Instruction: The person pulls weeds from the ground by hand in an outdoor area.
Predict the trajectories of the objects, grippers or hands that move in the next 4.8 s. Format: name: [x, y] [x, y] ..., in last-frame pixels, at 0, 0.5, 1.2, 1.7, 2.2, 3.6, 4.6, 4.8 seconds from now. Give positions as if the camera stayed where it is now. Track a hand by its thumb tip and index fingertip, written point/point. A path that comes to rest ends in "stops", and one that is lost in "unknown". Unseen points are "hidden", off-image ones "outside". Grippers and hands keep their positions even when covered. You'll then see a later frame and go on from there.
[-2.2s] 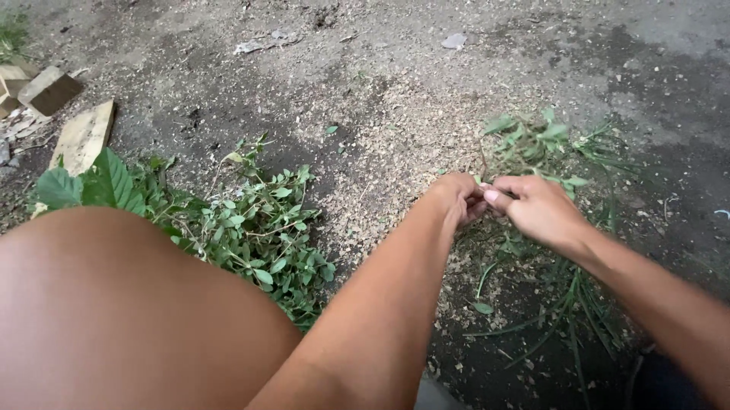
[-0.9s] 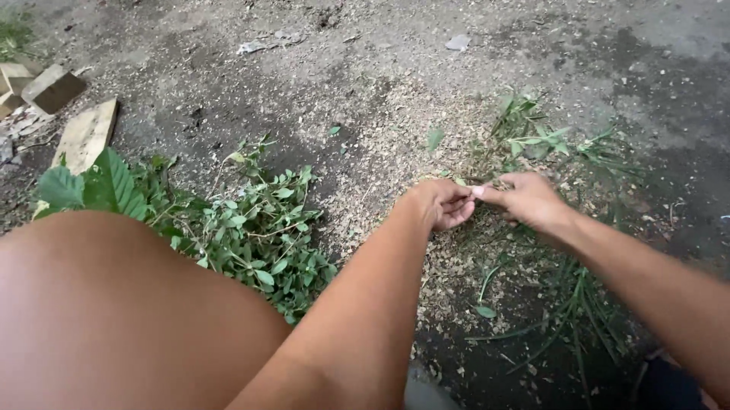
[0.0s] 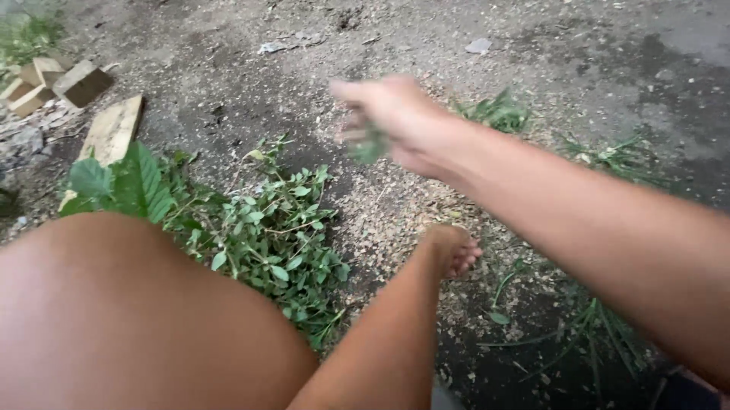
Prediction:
leafy weed plant: [496, 114] [474, 117] [448, 132] [419, 173] [407, 150] [400, 185] [402, 188] [406, 175]
left hand: [468, 233]/[474, 246] [472, 182]/[477, 176] [466, 175]/[469, 174] [473, 197]/[473, 196] [430, 194]/[419, 186] [468, 194]/[468, 188] [366, 175]/[364, 163] [432, 192]/[441, 177]
right hand: [332, 91]/[340, 106] [519, 225]/[542, 179] [524, 256]/[542, 184] [525, 257]/[544, 185] [526, 262]/[549, 191] [525, 261]/[546, 187] [499, 255]/[535, 185] [492, 233]/[533, 180]

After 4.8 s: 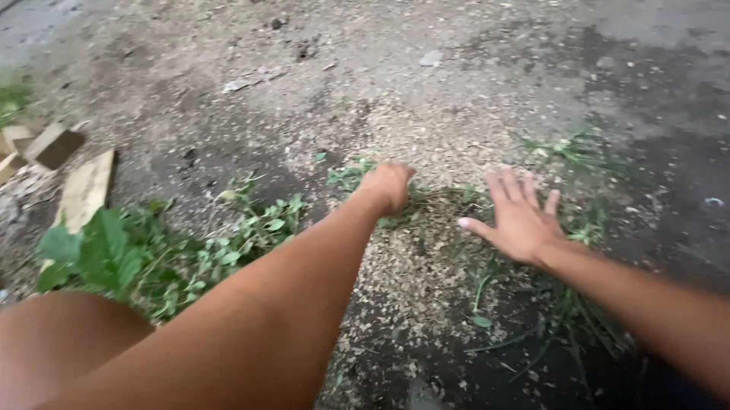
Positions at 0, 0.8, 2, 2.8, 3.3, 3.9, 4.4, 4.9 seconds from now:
leafy weed plant: [363, 182] [448, 226] [358, 242] [387, 246] [378, 251] [445, 222] [467, 248] [470, 272]
left hand: [400, 192]/[408, 176] [438, 200]/[428, 206] [440, 191]/[446, 204] [393, 174]/[388, 167] [429, 228]/[405, 216] [450, 172]/[442, 182] [450, 176]/[446, 179] [446, 182]/[444, 187]
right hand: [461, 224]/[493, 167] [468, 244]/[473, 193] [476, 268]/[478, 197] [472, 269]/[478, 198] [475, 271]/[479, 199] [472, 264]/[478, 202] [477, 264]/[478, 200] [484, 265]/[477, 199]

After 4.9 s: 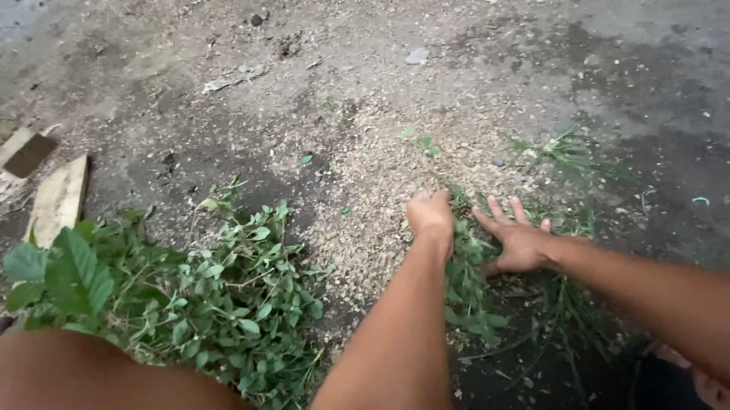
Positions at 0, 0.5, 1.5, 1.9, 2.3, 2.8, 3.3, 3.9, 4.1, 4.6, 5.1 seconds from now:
leafy weed plant: [469, 285] [481, 289] [427, 289] [413, 295] [402, 324] [240, 352] [245, 308] hidden hidden hidden hidden
left hand: [443, 194]/[442, 198] [440, 199]/[438, 205] [468, 225]/[453, 230] [469, 229]/[467, 242] [463, 262]/[457, 270] [251, 274]/[211, 274] [436, 212]/[431, 200] [474, 210]/[464, 215] [479, 226]/[470, 231] [321, 242]/[289, 245] [438, 236]/[424, 237]
right hand: [484, 279]/[476, 210] [488, 278]/[473, 212] [450, 201]/[450, 210] [464, 212]/[460, 212] [459, 212]/[449, 219] [482, 178]/[481, 182] [471, 188]/[456, 183] [466, 195]/[459, 199] [477, 214]/[468, 218] [502, 211]/[492, 214] [452, 230]/[475, 236]

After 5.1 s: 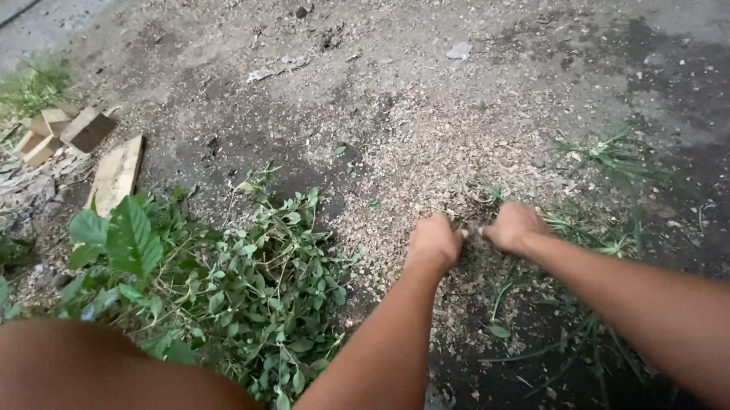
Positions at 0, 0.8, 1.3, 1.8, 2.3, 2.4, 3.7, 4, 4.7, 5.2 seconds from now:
long-bladed grass clump: [593, 319] [593, 319] [593, 319] [593, 319] [593, 319] [593, 319] [593, 319] [593, 319] [593, 319] [614, 238]
left hand: [463, 234]/[448, 234] [444, 215]/[438, 207] [476, 312]/[470, 224] [476, 308]/[469, 222] [475, 307]/[466, 222] [475, 307]/[466, 222] [482, 307]/[472, 222] [498, 307]/[472, 235] [468, 301]/[463, 295] [486, 303]/[461, 227]
right hand: [479, 229]/[504, 238] [513, 224]/[502, 225] [570, 207]/[563, 206] [608, 209]/[602, 200] [587, 209]/[583, 206] [575, 210]/[569, 212] [637, 167]/[630, 169] [579, 169]/[569, 166] [589, 305]/[652, 309] [622, 226]/[622, 246]

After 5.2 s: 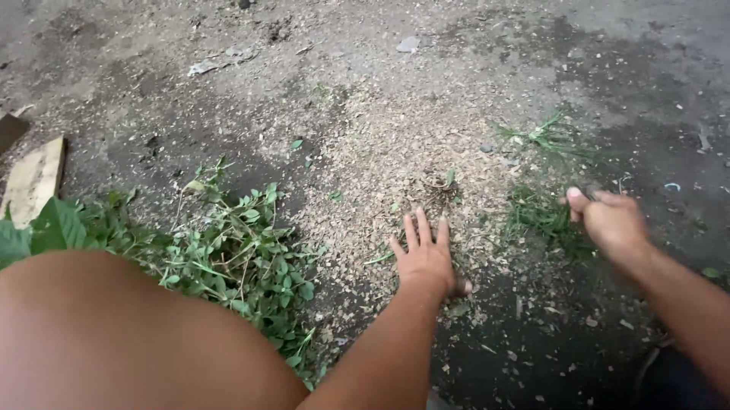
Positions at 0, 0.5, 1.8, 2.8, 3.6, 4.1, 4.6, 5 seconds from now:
long-bladed grass clump: [576, 211] [567, 186] [597, 163] [233, 272] stops
left hand: [463, 283]/[436, 214] [461, 302]/[445, 213] [462, 299]/[445, 211] [455, 302]/[437, 228] [449, 291]/[439, 221] [457, 292]/[441, 220] [473, 243]/[456, 219] [453, 244]/[456, 200]
right hand: [572, 206]/[572, 224] [567, 187]/[564, 209] [583, 148]/[595, 192] [538, 233]/[551, 203] [607, 227]/[603, 222] [599, 175]/[596, 174] [208, 75]/[221, 38] [524, 229]/[511, 187]

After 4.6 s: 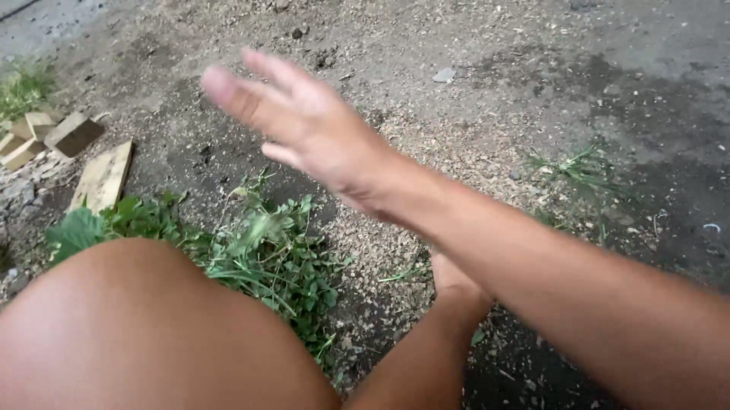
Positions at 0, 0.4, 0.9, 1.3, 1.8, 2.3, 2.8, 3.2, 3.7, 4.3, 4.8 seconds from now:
small grass tuft: [570, 169] [570, 169] [570, 169] [570, 169] [570, 169] [570, 169] [570, 169] [570, 169] [570, 169] [583, 144] [584, 149]
left hand: [484, 268]/[469, 243] [464, 268]/[470, 225] [472, 294]/[468, 235] [491, 308]/[471, 237] [492, 311]/[470, 237] [483, 315]/[471, 232] [484, 316]/[472, 233] [484, 313]/[472, 232] [482, 310]/[471, 230] [481, 309]/[470, 231] [478, 303]/[471, 230]
right hand: [257, 108]/[269, 76] [537, 259]/[525, 216] [544, 185]/[531, 199] [543, 234]/[546, 226] [538, 233]/[549, 231] [550, 233]/[554, 242] [551, 234]/[557, 245] [553, 233]/[557, 249] [578, 208]/[588, 217] [577, 151]/[572, 149] [585, 162]/[581, 157]

